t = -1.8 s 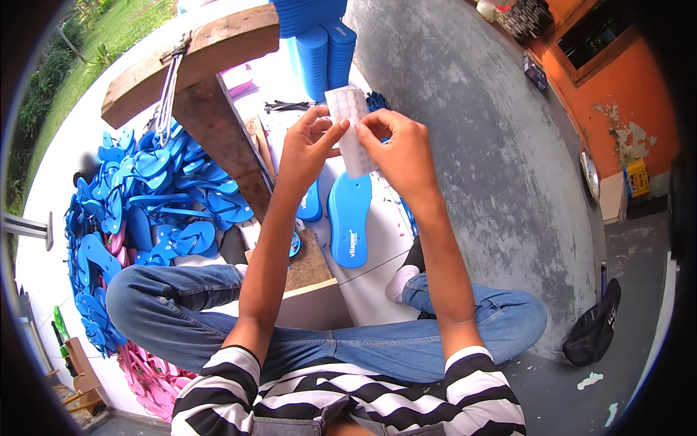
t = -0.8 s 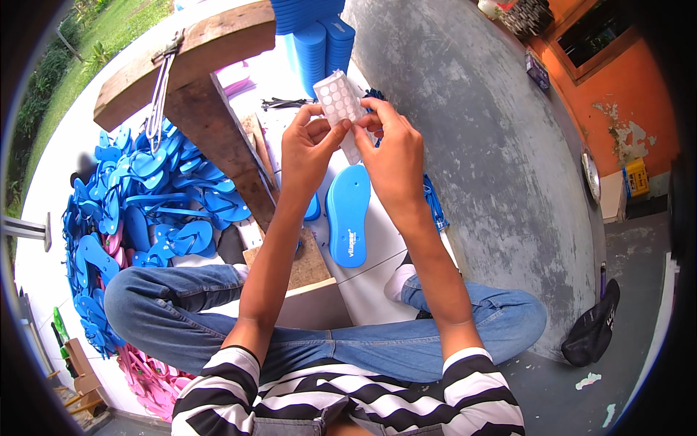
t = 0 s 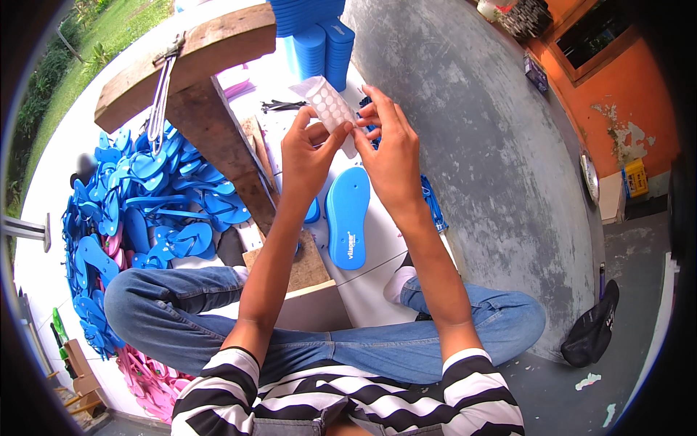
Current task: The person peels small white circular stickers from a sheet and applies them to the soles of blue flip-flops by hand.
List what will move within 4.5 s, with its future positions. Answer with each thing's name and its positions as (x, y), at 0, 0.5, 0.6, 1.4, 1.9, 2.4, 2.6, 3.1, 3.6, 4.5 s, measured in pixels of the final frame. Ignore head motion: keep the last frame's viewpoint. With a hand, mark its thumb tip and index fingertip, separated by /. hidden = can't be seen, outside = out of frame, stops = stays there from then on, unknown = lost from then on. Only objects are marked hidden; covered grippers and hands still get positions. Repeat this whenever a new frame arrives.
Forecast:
white sticker sheet: (330, 107) (327, 108) (323, 108) (333, 108) (402, 180) (408, 239) (388, 230) stops
left hand: (347, 123)/(334, 119) (333, 119)/(320, 115) (330, 114)/(316, 110) (347, 121)/(330, 112) (403, 187)/(390, 170) (405, 238)/(405, 210) (394, 225)/(394, 219) (356, 197)/(350, 174) stops
right hand: (356, 130)/(364, 88) (354, 130)/(355, 87) (354, 127)/(361, 81) (356, 132)/(356, 77) (397, 104)/(393, 93) (370, 139)/(368, 143) (366, 160)/(366, 165) (358, 174)/(360, 176) stops

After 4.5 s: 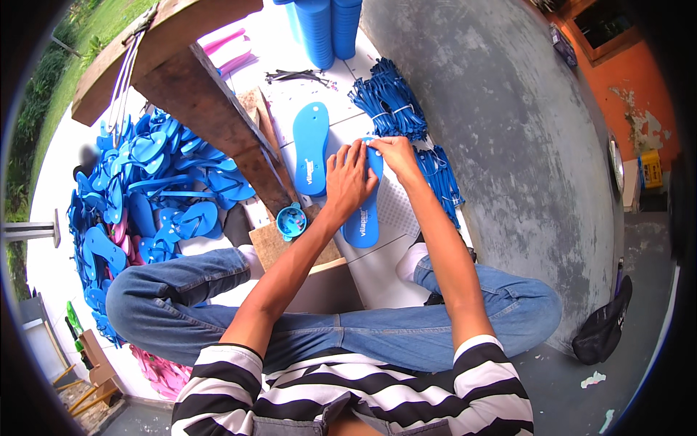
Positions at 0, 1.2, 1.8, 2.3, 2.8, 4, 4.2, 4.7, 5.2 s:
blue flip-flop sole: (365, 203) (364, 206) (338, 174) (320, 156) (315, 152) (315, 152) (315, 152) (315, 152) hidden
blue flip-flop sole: hidden hidden (363, 198) (363, 198) (363, 198) (363, 198) (363, 198) (364, 202) (317, 156)
left hand: (369, 171)/(363, 144) (379, 174)/(373, 144) (356, 144)/(336, 110) (328, 137)/(319, 105) (328, 131)/(312, 106) (366, 174)/(362, 150) (370, 175)/(363, 148) (378, 178)/(360, 141) (326, 138)/(312, 105)
right hand: (371, 142)/(371, 144) (386, 103)/(384, 104) (378, 106)/(374, 100) (375, 120)/(372, 114) (365, 147)/(366, 139) (369, 140)/(373, 131) (373, 130)/(376, 126) stops

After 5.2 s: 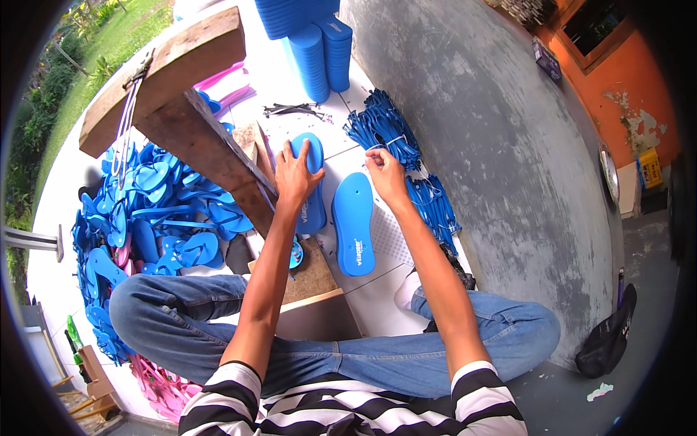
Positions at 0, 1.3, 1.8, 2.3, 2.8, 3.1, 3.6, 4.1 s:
blue flip-flop sole: (354, 223) (354, 223) (354, 223) (354, 223) (354, 223) (354, 223) (356, 240) (313, 196)
left hand: (320, 172)/(306, 139) (324, 169)/(306, 140) (354, 196)/(348, 173) (359, 206)/(353, 183) (360, 206)/(355, 183) (359, 206)/(355, 183) (372, 212)/(356, 177) (326, 169)/(311, 137)
right hand: (367, 159)/(367, 155) (362, 162)/(362, 158) (358, 170)/(358, 164) (361, 179)/(360, 167) (362, 178)/(364, 165) (361, 174)/(364, 165) (368, 150)/(369, 146) (373, 156)/(374, 152)

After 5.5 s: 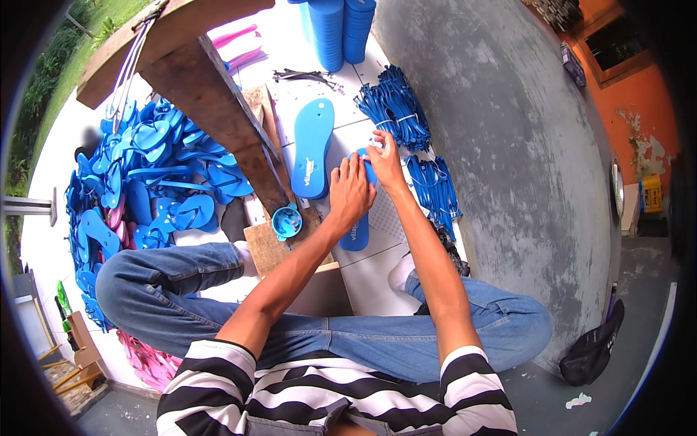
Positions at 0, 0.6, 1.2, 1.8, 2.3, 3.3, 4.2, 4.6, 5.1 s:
white sticker sheet: (384, 218) (384, 218) (384, 218) (384, 218) (384, 218) (384, 218) (378, 136) (404, 142) (396, 123)
blue flip-flop sole: (356, 214) (356, 214) (359, 215) (365, 208) (361, 175) (312, 149) (313, 139) stops
left hand: (370, 185)/(360, 158) (369, 186)/(361, 160) (375, 187)/(365, 154) (375, 199)/(360, 156) (372, 165)/(351, 122) (330, 137)/(313, 107) (361, 137)/(365, 120) (353, 119)/(333, 91) (378, 127)/(374, 117)
right hand: (367, 146)/(375, 132) (367, 149)/(373, 133) (383, 141)/(391, 129) (388, 140)/(395, 135) (395, 139)/(398, 136) (379, 167)/(385, 165) (400, 124)/(396, 119) (411, 107)/(403, 107) (417, 87)/(419, 78)

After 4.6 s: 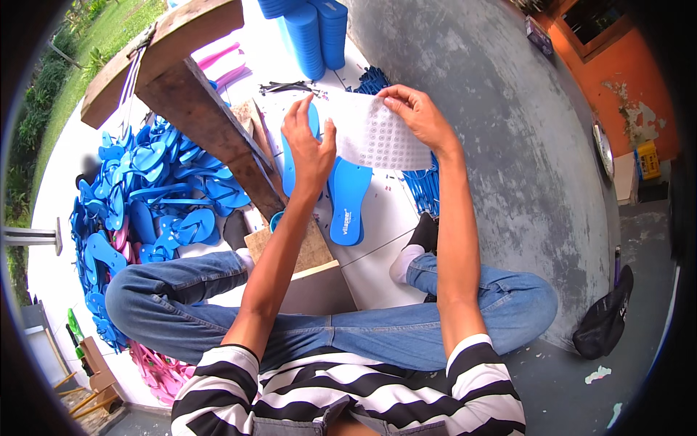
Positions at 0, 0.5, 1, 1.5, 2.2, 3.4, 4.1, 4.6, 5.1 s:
white sticker sheet: (379, 133) (372, 115) (370, 108) (362, 126) (356, 142) (343, 143) (364, 151) (365, 170) (362, 177)
left hand: (333, 119)/(312, 96) (356, 123)/(352, 116) (378, 128)/(367, 126) (362, 140)/(349, 145) (352, 153)/(345, 156) (356, 148)/(353, 145) (356, 159)/(349, 135) (359, 158)/(361, 147) (365, 151)/(370, 158)
right hand: (386, 101)/(379, 102) (387, 81)/(388, 72) (385, 143)/(391, 135) (371, 153)/(374, 146) (362, 165)/(364, 158) (366, 169)/(372, 149) (369, 157)/(386, 120) (376, 156)/(392, 122) (373, 159)/(382, 122)

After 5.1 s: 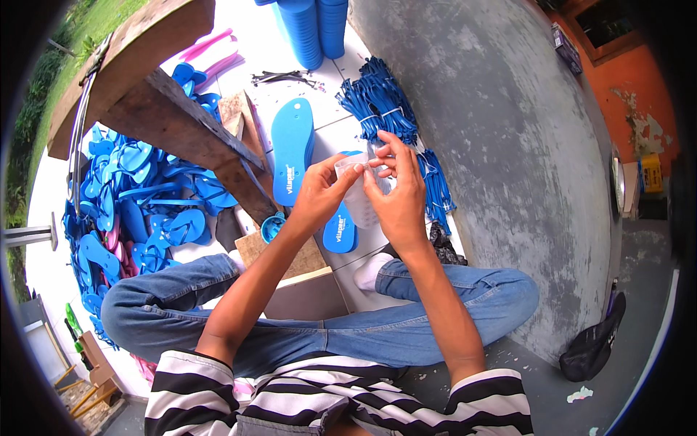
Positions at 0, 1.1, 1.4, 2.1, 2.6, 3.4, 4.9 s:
white sticker sheet: (357, 185) (358, 179) (359, 182) (358, 180) (356, 179) (407, 225) (408, 216)
left hand: (362, 164)/(367, 169) (362, 166)/(363, 171) (354, 162)/(357, 166) (364, 169)/(356, 178) (363, 169)/(354, 177) (388, 216)/(389, 209) (364, 195)/(344, 164)
right hand: (370, 172)/(382, 132) (371, 175)/(376, 138) (374, 173)/(385, 133) (372, 175)/(382, 135) (371, 176)/(375, 135) (397, 151)/(398, 136) (352, 159)/(355, 161)

